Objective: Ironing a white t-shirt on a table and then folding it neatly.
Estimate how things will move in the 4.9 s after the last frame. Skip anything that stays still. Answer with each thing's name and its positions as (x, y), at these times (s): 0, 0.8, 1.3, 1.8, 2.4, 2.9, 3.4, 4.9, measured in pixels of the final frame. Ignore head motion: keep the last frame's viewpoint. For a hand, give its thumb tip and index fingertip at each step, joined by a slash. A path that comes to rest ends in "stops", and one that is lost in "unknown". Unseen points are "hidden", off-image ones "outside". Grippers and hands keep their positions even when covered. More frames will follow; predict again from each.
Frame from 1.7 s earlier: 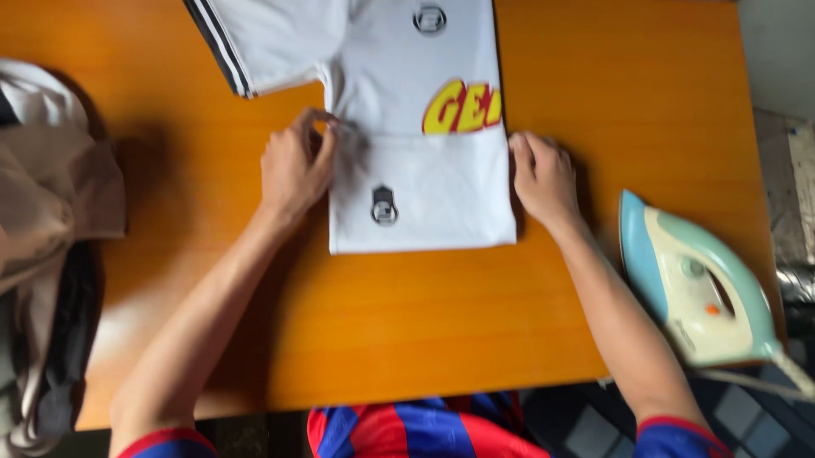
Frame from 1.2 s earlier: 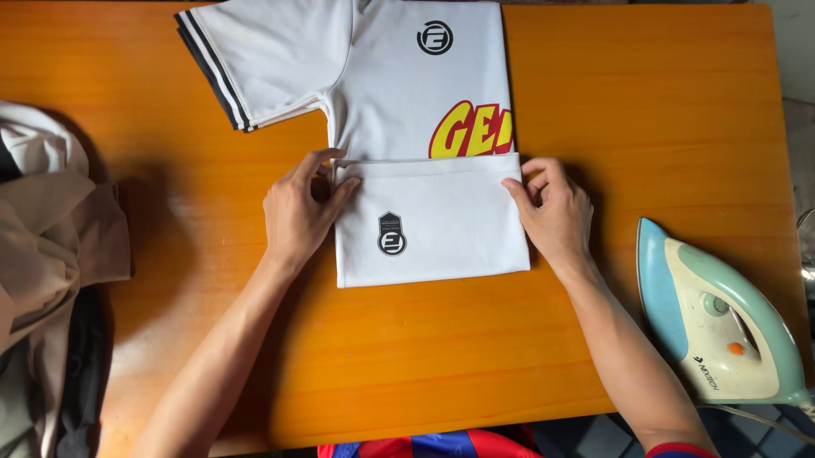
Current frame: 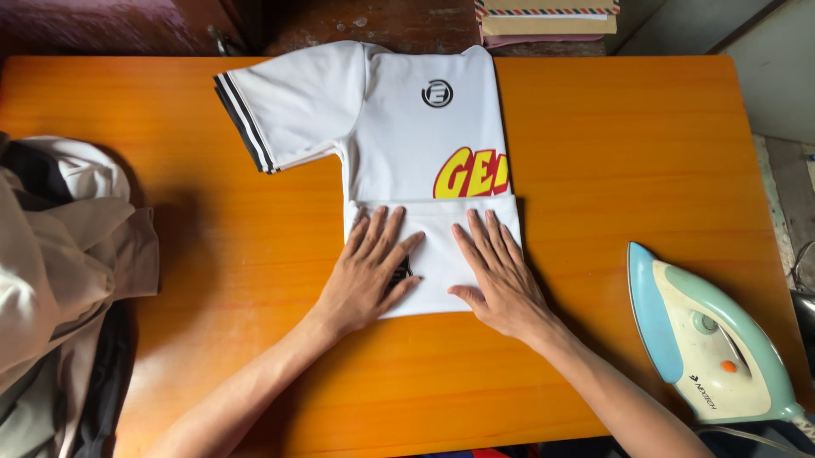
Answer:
white t-shirt with black trim: (427, 178) (425, 194) (426, 179) (430, 183) (431, 214) (430, 278) (420, 253) (435, 267)
left hand: (418, 279)/(418, 231) (388, 261)/(393, 224) (363, 217)/(385, 195) (379, 323)/(376, 300) (356, 370)/(365, 355) (280, 203)/(266, 172) (275, 196)/(247, 175) (472, 225)/(475, 191)
right hand: (446, 294)/(458, 228) (489, 248)/(493, 219) (497, 212)/(508, 206) (493, 304)/(498, 282) (529, 359)/(528, 352) (451, 232)/(444, 217) (408, 140)/(394, 109) (423, 134)/(406, 102)

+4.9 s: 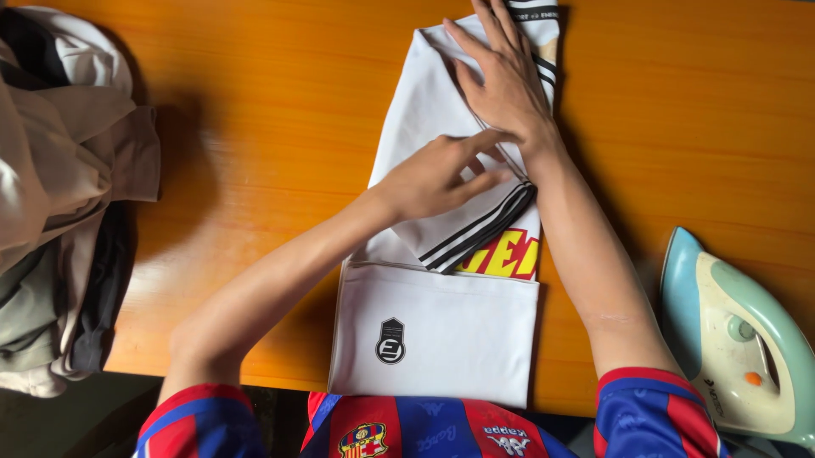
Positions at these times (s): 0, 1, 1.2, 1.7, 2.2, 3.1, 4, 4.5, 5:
white t-shirt with black trim: (452, 223) (444, 226) (445, 224) (446, 224) (443, 209) (447, 203) (441, 214) (420, 168) (416, 177)
left hand: (504, 181)/(512, 141) (515, 195)/(519, 184) (519, 188)/(522, 177) (504, 211)/(518, 182) (392, 300)/(410, 270) (332, 362)/(338, 347) (314, 165)/(315, 167) (308, 86)/(305, 83) (413, 194)/(413, 140)
right hand: (460, 66)/(445, 22) (459, 62)/(444, 38) (458, 63)/(441, 38) (456, 66)/(438, 40) (446, 184)/(424, 162) (491, 395)/(481, 351) (572, 119)/(573, 119) (484, 44)/(484, 44) (443, 76)/(445, 52)

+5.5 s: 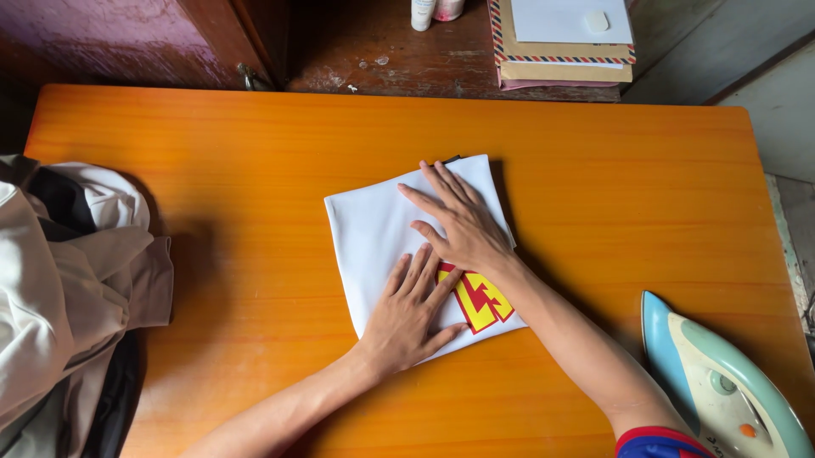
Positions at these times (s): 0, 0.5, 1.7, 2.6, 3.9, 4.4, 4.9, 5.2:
white t-shirt with black trim: (420, 252) (422, 252) (420, 253) (425, 250) (431, 249) (492, 313) (437, 265) (436, 258)
left hand: (464, 325)/(454, 268) (464, 323)/(458, 264) (471, 361)/(460, 262) (467, 365)/(452, 277) (430, 309)/(432, 282) (394, 271)/(408, 267) (363, 223)/(371, 228) (380, 193)/(371, 154)
right hand: (411, 223)/(402, 184) (416, 219)/(408, 178) (422, 205)/(436, 158) (389, 289)/(379, 230) (482, 262)/(470, 241) (581, 336)/(614, 302) (468, 227)/(468, 208) (431, 270)/(451, 222)

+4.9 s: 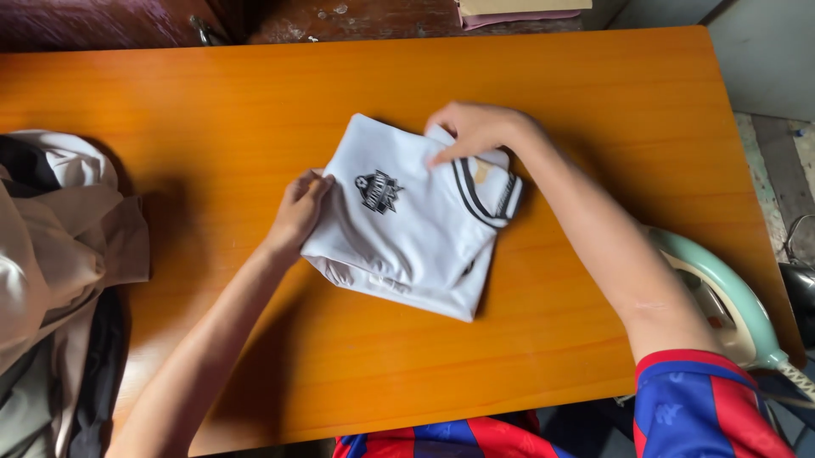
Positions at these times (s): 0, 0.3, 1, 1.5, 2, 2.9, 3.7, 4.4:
white t-shirt with black trim: (407, 214) (402, 201) (442, 169) (438, 173) (448, 180) (447, 189) (449, 205) (445, 200)
left hand: (329, 178)/(339, 184) (339, 141)/(327, 101) (377, 179)/(354, 180) (369, 158)/(361, 159) (374, 176)/(370, 162) (382, 175)/(367, 170) (392, 167)/(366, 132) (402, 166)/(387, 117)
right hand: (434, 172)/(434, 154) (398, 214)/(412, 162) (528, 177)/(505, 179) (478, 151)/(494, 135) (515, 142)/(515, 125) (504, 145)/(515, 140) (497, 160)/(512, 134) (465, 157)/(476, 126)

